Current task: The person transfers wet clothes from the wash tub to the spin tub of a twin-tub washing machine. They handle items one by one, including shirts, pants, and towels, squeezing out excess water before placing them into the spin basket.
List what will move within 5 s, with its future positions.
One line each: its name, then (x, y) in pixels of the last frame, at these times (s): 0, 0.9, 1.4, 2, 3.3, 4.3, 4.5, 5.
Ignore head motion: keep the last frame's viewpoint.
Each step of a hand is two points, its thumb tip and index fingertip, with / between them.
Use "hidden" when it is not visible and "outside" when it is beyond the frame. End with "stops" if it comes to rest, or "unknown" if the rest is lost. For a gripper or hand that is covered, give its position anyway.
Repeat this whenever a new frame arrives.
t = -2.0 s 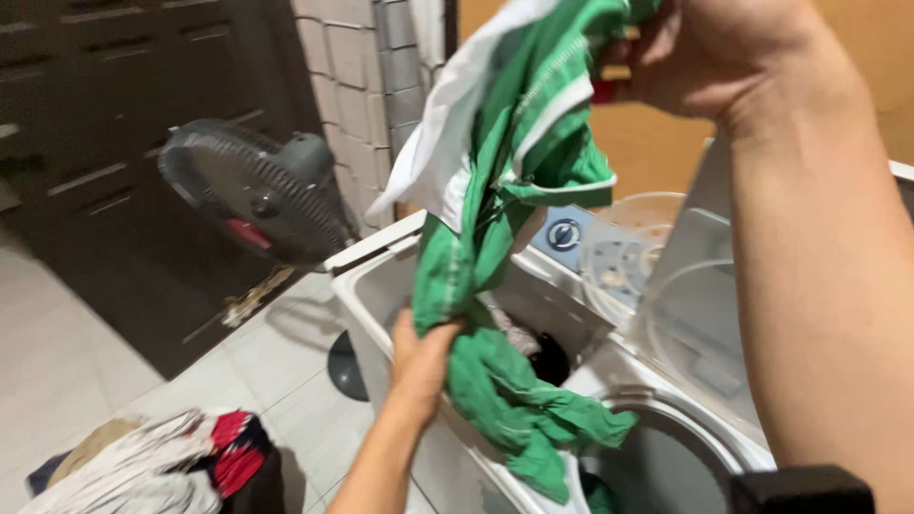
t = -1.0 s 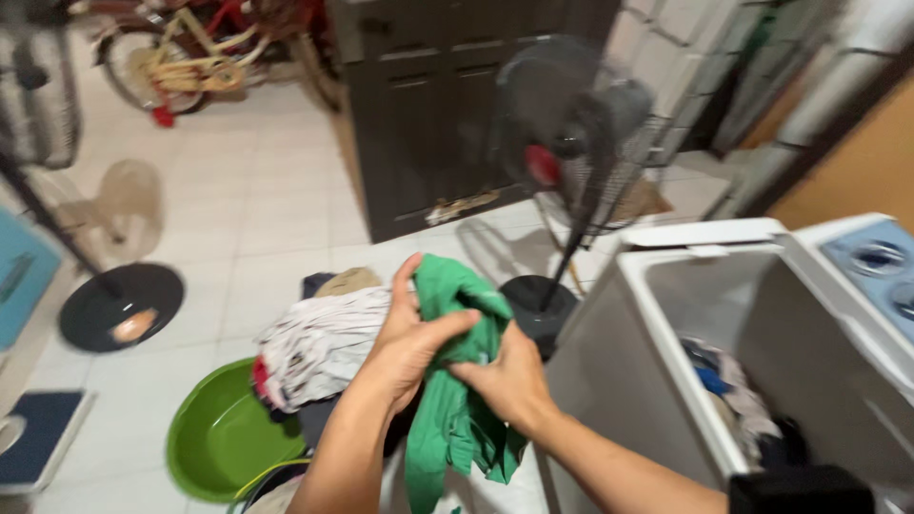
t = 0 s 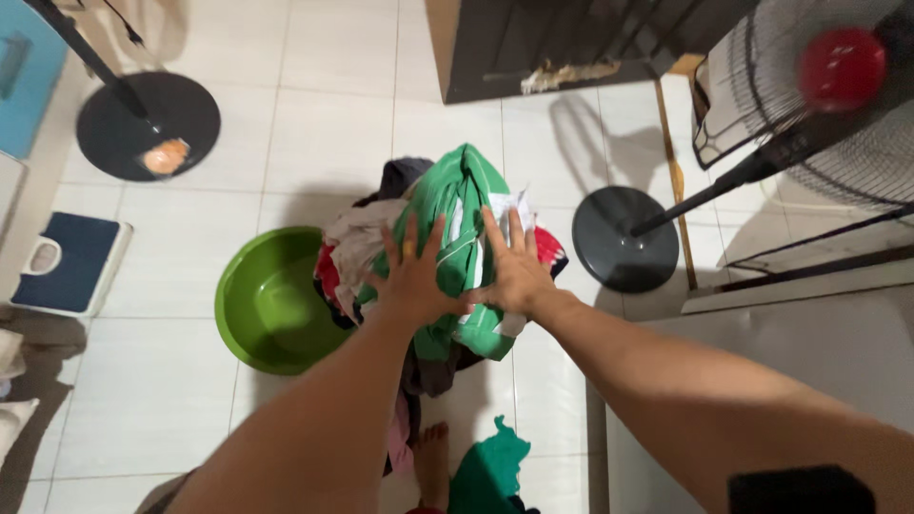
green and white shirt: (457, 250) (455, 251) (446, 251) (432, 223) stops
left hand: (468, 317)/(441, 222) (464, 302)/(453, 208) (477, 288)/(449, 190) outside outside outside outside unknown
right hand: (473, 309)/(489, 212) (463, 296)/(464, 207) (473, 276)/(474, 185) outside outside unknown

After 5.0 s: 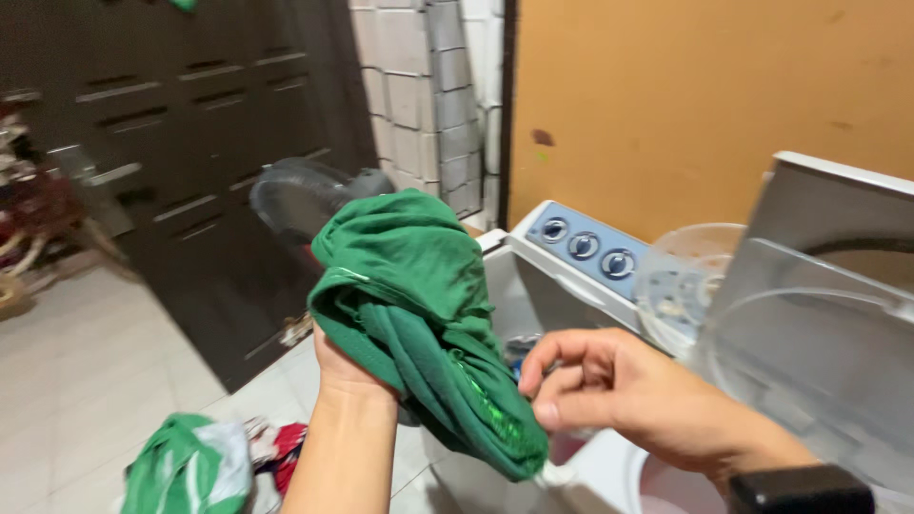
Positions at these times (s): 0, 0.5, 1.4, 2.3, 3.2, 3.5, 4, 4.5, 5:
dark green garment: (421, 321) (193, 410) outside outside hidden hidden hidden outside outside
left hand: (340, 258)/(376, 230) (76, 345)/(130, 317) outside outside (267, 422)/(300, 407) (502, 384)/(519, 377) (667, 408)/(666, 405) (630, 383)/(625, 373) (605, 377)/(599, 367)
right hand: (548, 414)/(538, 400) (214, 405)/(228, 401) outside outside (337, 442)/(327, 449) (624, 414)/(608, 416) (718, 501)/(706, 505) outside outside

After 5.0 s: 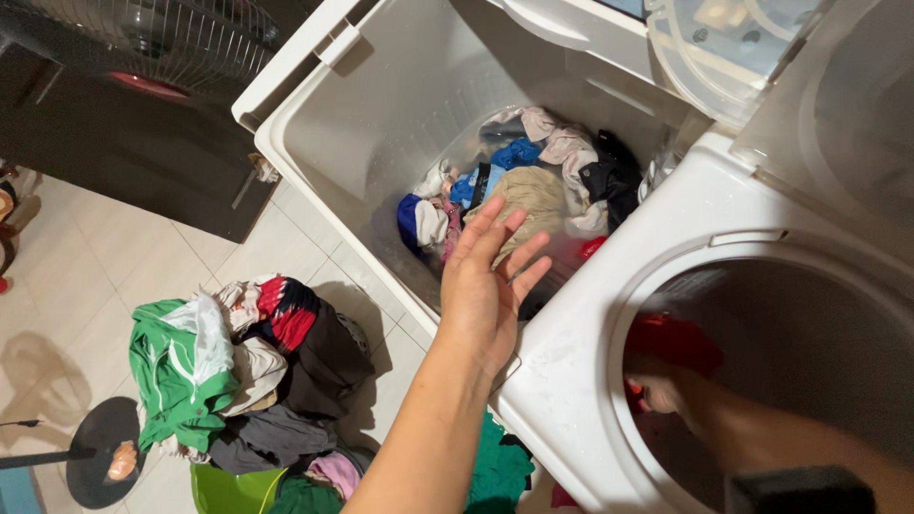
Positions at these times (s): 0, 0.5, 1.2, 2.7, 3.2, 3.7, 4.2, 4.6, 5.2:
orange-red garment: (665, 354) (653, 364) hidden outside (5, 403) (264, 342) (264, 342) hidden hidden
left hand: (496, 225)/(500, 199) (512, 237)/(517, 208) (561, 198)/(595, 139) outside (34, 393)/outside (107, 367)/(115, 344) (187, 154)/(207, 123) (424, 104)/(438, 93) (538, 173)/(552, 149)
right hand: (609, 362)/(609, 365) (666, 320)/(623, 327) unknown

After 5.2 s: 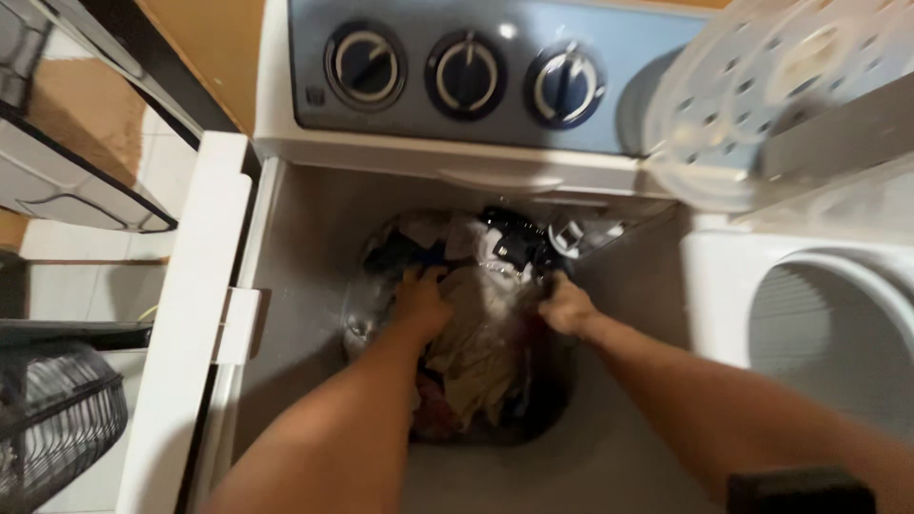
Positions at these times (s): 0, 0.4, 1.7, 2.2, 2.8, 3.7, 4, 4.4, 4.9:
black garment: (517, 240) (523, 221) (558, 439) (727, 342) (516, 378) (496, 432) (467, 395) (455, 361) (466, 326)
left hand: (454, 301)/(442, 267) (474, 256)/(480, 211) (542, 363)/(516, 328) (533, 359)/(527, 297) (379, 325)/(373, 306) (485, 325)/(456, 298) (422, 278)/(429, 269) (337, 248)/(362, 241) (365, 284)/(352, 250)
right hand: (535, 304)/(548, 274) (497, 270)/(536, 212) (773, 467)/(797, 491) unknown

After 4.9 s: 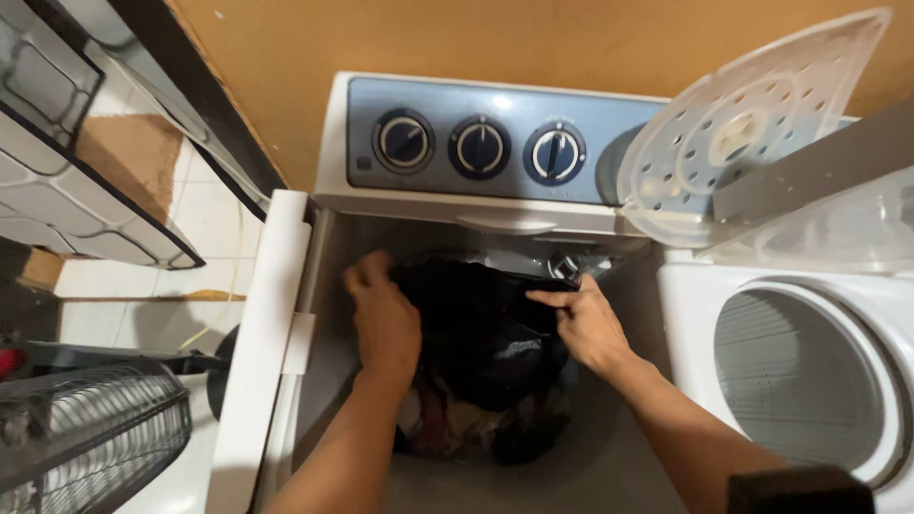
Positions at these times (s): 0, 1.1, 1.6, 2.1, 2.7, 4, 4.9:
black garment: (478, 328) (502, 295) (498, 292) (567, 323) outside (550, 323) (596, 341)
left hand: (399, 293)/(389, 266) (482, 303)/(475, 285) (459, 296)/(459, 285) (530, 262)/(529, 247) outside (459, 279)/(407, 238) (534, 310)/(567, 320)
right hand: (561, 318)/(534, 292) (519, 311)/(522, 287) (528, 323)/(545, 270) (597, 283)/(585, 215) unknown

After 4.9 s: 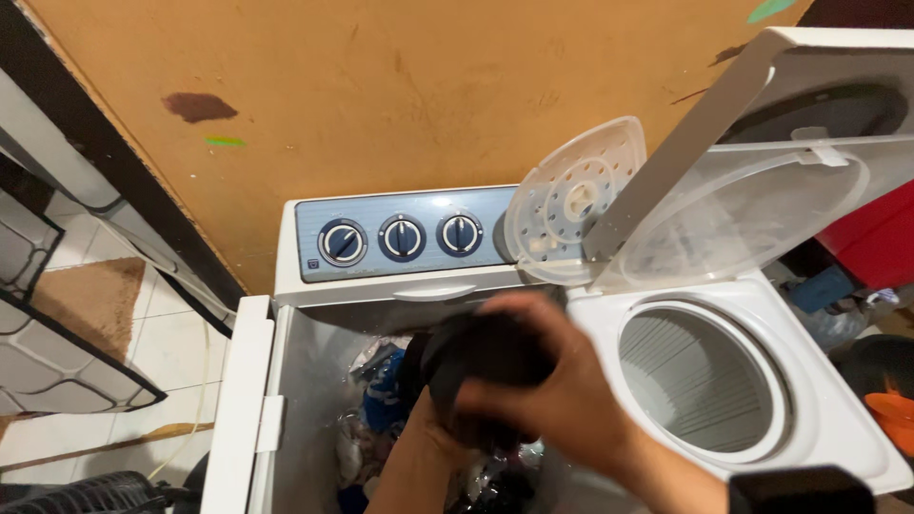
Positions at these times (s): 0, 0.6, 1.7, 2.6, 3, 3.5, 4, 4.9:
black garment: (486, 371) (493, 379) (491, 373) (500, 378) (681, 329) (669, 391) (637, 385) hidden
beige garment: (462, 436) (462, 436) (462, 436) (462, 436) (462, 436) (462, 436) (462, 436) (444, 391)
left hand: (452, 363)/(483, 366) (478, 360)/(499, 386) (444, 334)/(454, 347) (433, 335)/(467, 354) (471, 347)/(472, 348) (448, 376)/(450, 372) (400, 421)/(399, 426) (433, 386)/(422, 359)
right hand: (472, 403)/(488, 324) (517, 305)/(477, 334) (527, 316)/(491, 333) (557, 328)/(538, 333) (766, 294)/(743, 295) (694, 358)/(692, 368) (543, 353)/(536, 350) (444, 382)/(430, 348)

